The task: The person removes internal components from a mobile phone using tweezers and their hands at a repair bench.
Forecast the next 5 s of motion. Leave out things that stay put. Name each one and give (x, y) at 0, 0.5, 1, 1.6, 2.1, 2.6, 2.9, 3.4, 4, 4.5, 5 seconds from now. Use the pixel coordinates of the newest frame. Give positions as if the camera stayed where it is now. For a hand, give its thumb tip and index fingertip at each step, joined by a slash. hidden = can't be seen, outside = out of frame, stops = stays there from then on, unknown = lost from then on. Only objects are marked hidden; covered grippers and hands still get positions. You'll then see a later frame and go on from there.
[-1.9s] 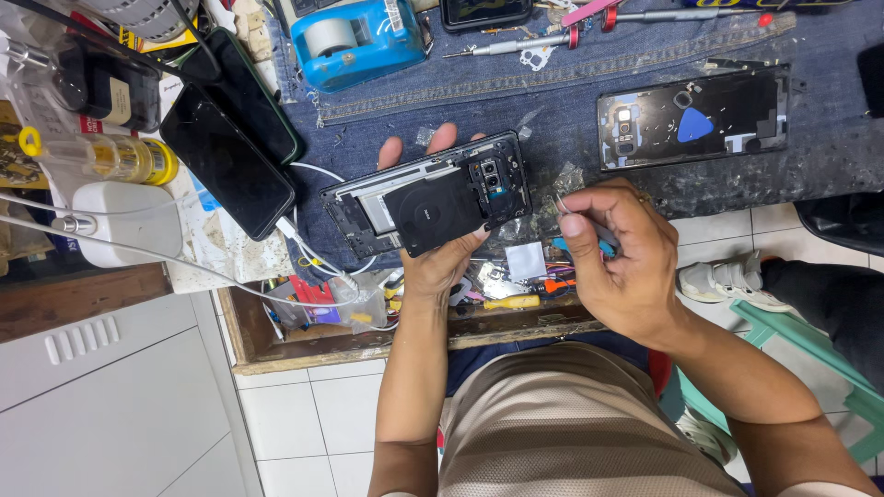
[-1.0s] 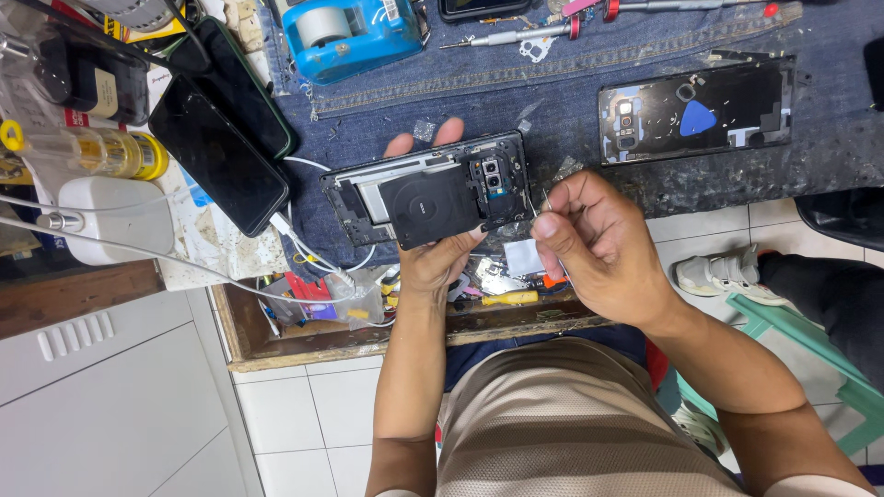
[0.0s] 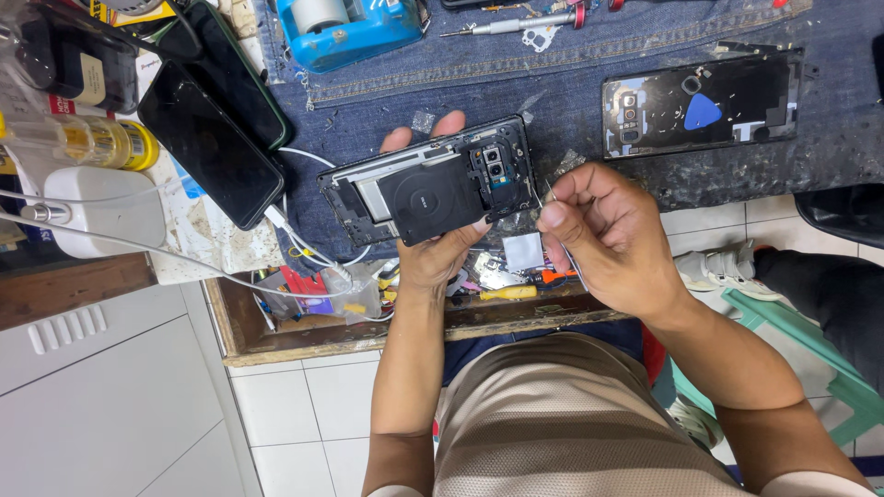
opened smartphone: (427, 179) (428, 183) (431, 194) (430, 198) (433, 202) (430, 204) (439, 218) (438, 219) (447, 223) (471, 233) (461, 228)
metal tweezers: (559, 232) (567, 244) (596, 217) hidden hidden hidden hidden (577, 248) (582, 248) hidden hidden
black wireless charging coil cover: (442, 195) (448, 197) (462, 203) (455, 208) (467, 217) (466, 215) (530, 212) (539, 200) (547, 205) (570, 206) (575, 207)
left hand: (492, 227)/(403, 135) (496, 227)/(411, 141) (508, 220)/(422, 156) (502, 221)/(406, 167) (499, 229)/(411, 167) (491, 226)/(409, 171) (503, 217)/(427, 192) (503, 215)/(428, 196) (505, 219)/(431, 205) (516, 221)/(457, 225) (515, 222)/(447, 218)
right hand: (548, 212)/(551, 205) (549, 208)/(551, 206) (520, 206)/(548, 178) (509, 236)/(529, 198) (508, 236)/(531, 199) (511, 230)/(524, 188) (504, 211)/(525, 200) (517, 196)/(536, 158) (520, 200)/(536, 162) (516, 193)/(532, 178) (525, 181)/(539, 176)

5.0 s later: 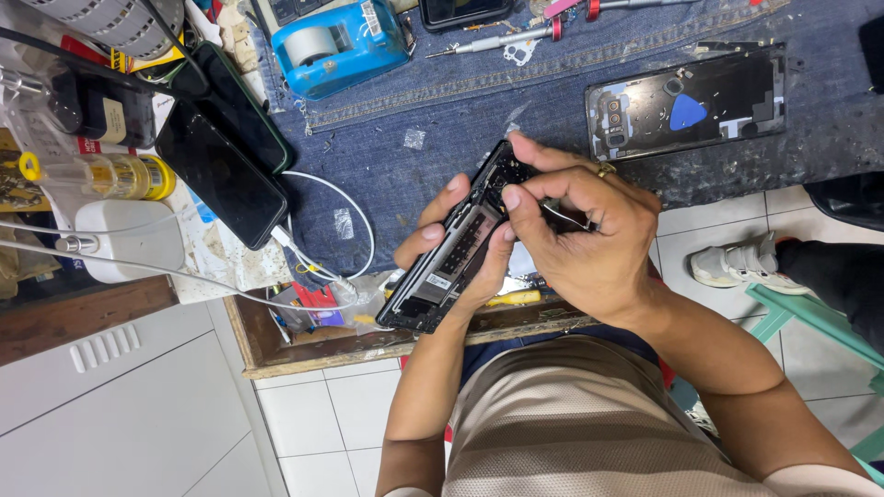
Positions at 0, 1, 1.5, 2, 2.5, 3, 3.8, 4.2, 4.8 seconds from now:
opened smartphone: (456, 239) (427, 220) (431, 234) (426, 233) (421, 215) (388, 199) (394, 211) (383, 218) (397, 225)
metal tweezers: hidden hidden (563, 252) hidden hidden hidden hidden hidden (622, 174)
black wireless charging coil cover: (561, 214) (495, 251) (518, 197) (488, 191) (428, 221) (465, 259) (508, 305) (610, 228) (512, 36)
left hand: (509, 231)/(443, 230) (472, 229)/(390, 191) (506, 236)/(406, 191) (499, 231)/(400, 185) (478, 240)/(385, 157) (467, 193)/(392, 139) (453, 236)/(411, 140) (419, 266)/(382, 149) (455, 277)/(396, 165)
right hand: (512, 192)/(525, 187) (507, 307)/(527, 222) (518, 216)/(535, 212) (515, 227)/(534, 216) (514, 236)/(523, 206) (509, 241)/(516, 219) (510, 323)/(505, 291) (638, 244)/(623, 211) (551, 180)/(542, 158)

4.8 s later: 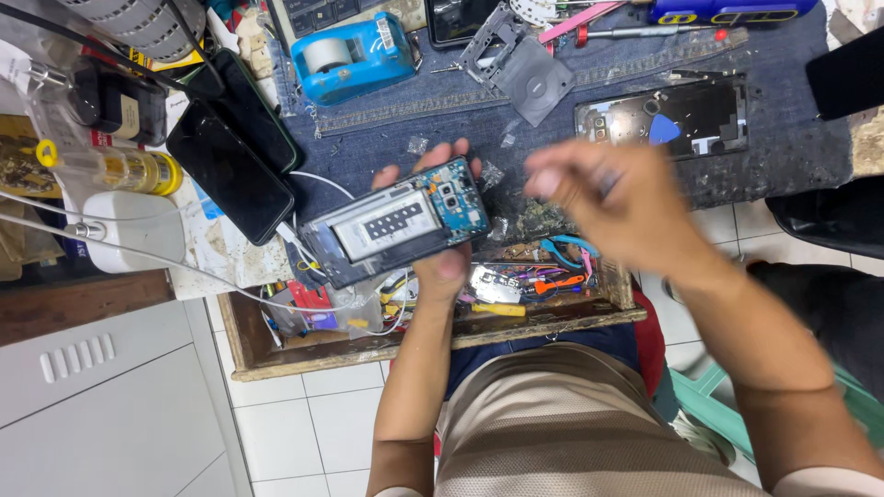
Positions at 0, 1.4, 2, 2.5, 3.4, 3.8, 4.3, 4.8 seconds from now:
opened smartphone: (395, 221) (505, 155) (499, 149) (500, 153) (491, 154) (494, 155) (486, 144) (486, 142)
metal tweezers: (605, 179) (586, 24) (526, 99) (519, 103) (516, 112) (512, 126) (546, 74) (543, 95)
left hand: (450, 270)/(396, 166) (436, 125)/(546, 131) (444, 130)/(530, 138) (446, 132)/(533, 144) (435, 132)/(527, 146) (437, 136)/(522, 139) (420, 129)/(522, 130) (422, 125)/(522, 127)
right hand: (540, 184)/(533, 164) (532, 69)/(511, 62) (486, 119)/(471, 106) (479, 124)/(470, 109) (481, 121)/(466, 104) (480, 134)/(472, 113) (490, 84)/(477, 65) (481, 114)/(462, 87)

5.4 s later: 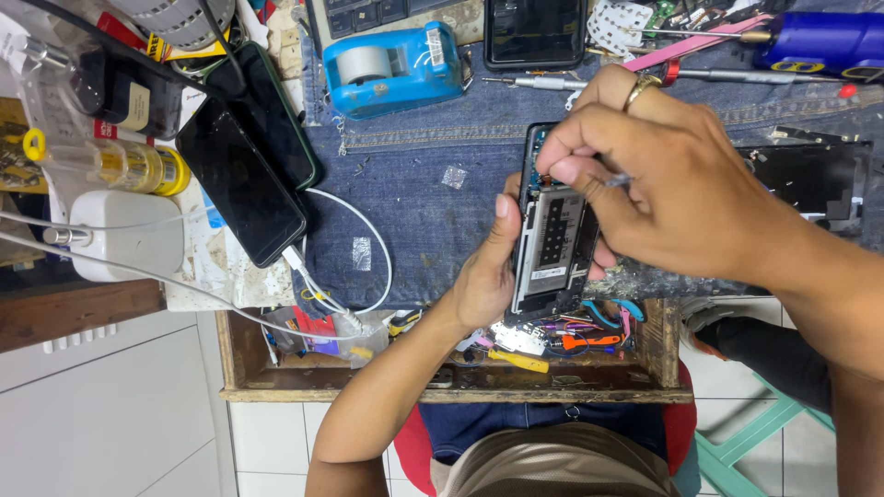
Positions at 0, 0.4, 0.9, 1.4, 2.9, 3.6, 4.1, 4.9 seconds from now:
opened smartphone: (557, 221) (549, 219) (552, 221) (500, 268) (476, 262) (477, 263) (511, 252) (489, 271)
metal tweezers: (615, 181) (619, 203) (627, 206) (575, 178) (512, 215) (511, 217) (540, 246) (524, 217)
left hand: (495, 198)/(591, 203) (487, 188)/(597, 218) (493, 183)/(597, 237) (493, 239)/(531, 256) (465, 218)/(520, 223) (468, 225)/(518, 233) (488, 265)/(508, 274) (478, 237)/(530, 256)
right hand: (559, 171)/(548, 160) (559, 192)/(542, 166) (556, 202)/(543, 169) (577, 205)/(527, 147) (540, 217)/(500, 203) (536, 220)/(501, 203) (567, 245)/(529, 229) (547, 221)/(518, 206)

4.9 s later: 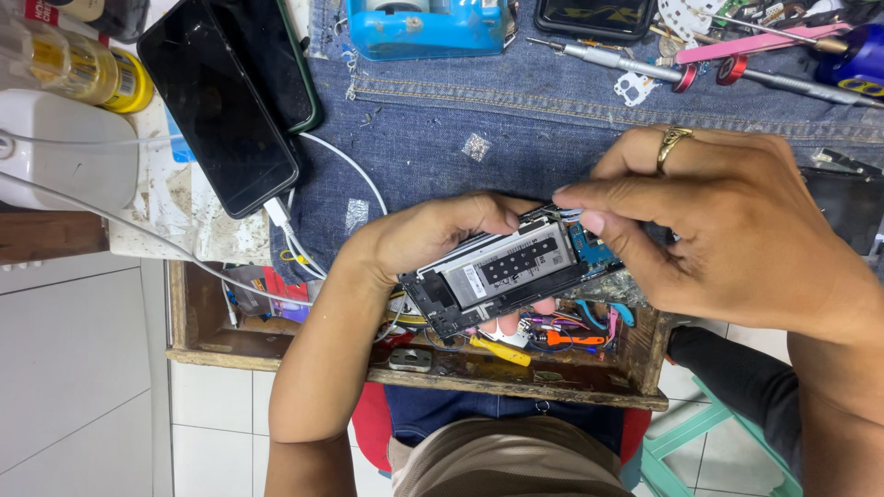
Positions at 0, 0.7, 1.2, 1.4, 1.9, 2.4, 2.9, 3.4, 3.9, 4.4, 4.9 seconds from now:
opened smartphone: (511, 265) (515, 266) (516, 268) (515, 268) (512, 267) (516, 269) (518, 268) (518, 270) (510, 270) (507, 264) (531, 198)
metal tweezers: (572, 214) (588, 208) (590, 219) (586, 222) (605, 246) (600, 243) (605, 248) (591, 238) (594, 247) (584, 230) (569, 288)
left hand: (507, 226)/(557, 255) (506, 227)/(558, 262) (508, 229)/(560, 260) (510, 231)/(559, 261) (498, 246)/(562, 256) (500, 267)/(558, 260) (504, 276)/(566, 261) (503, 279)/(563, 264) (515, 221)/(565, 259) (462, 126)/(554, 262) (437, 119)/(571, 194)
right hand: (596, 222)/(567, 200) (612, 212)/(586, 196) (612, 228)/(587, 206) (598, 234)/(589, 211) (597, 242)/(575, 220) (595, 243)/(572, 220) (585, 247)/(570, 221) (598, 243)/(581, 214) (593, 241)/(559, 212) (597, 213)/(574, 192) (540, 264)/(507, 234)

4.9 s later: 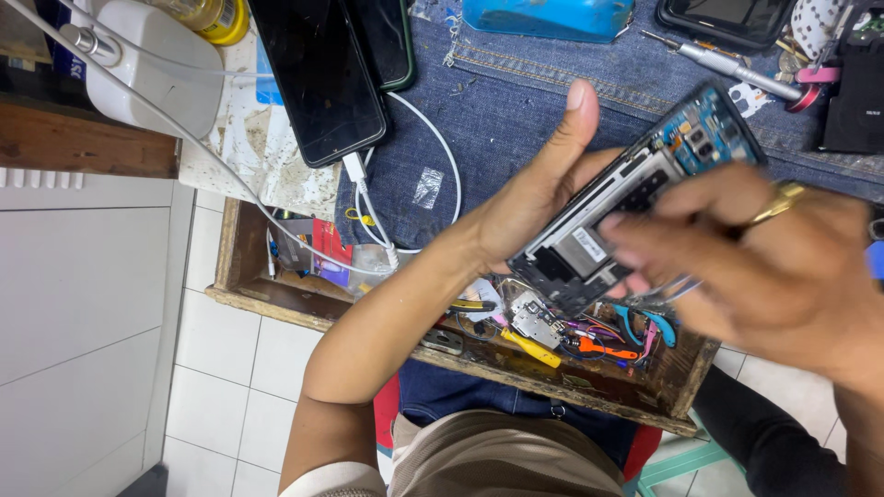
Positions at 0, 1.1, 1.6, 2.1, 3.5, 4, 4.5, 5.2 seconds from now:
opened smartphone: (635, 196) (642, 181) (571, 131) (545, 127) (564, 128) (675, 197) (678, 199) (675, 205)
metal tweezers: (663, 293) (649, 212) (595, 249) (579, 257) (589, 252) (700, 193) (700, 183) (700, 183)
left hand: (565, 98)/(671, 201) (528, 99)/(680, 155) (431, 133)/(601, 104) (420, 148)/(581, 104) (444, 139)/(604, 110) (540, 153)/(677, 197) (555, 160)/(690, 190) (617, 253)/(689, 188)
right hand: (629, 266)/(612, 226) (663, 219)/(645, 196) (611, 268)/(615, 244) (589, 274)/(589, 248) (601, 270)/(598, 249) (713, 191)/(710, 178) (715, 179)/(726, 165) (720, 183)/(735, 165)

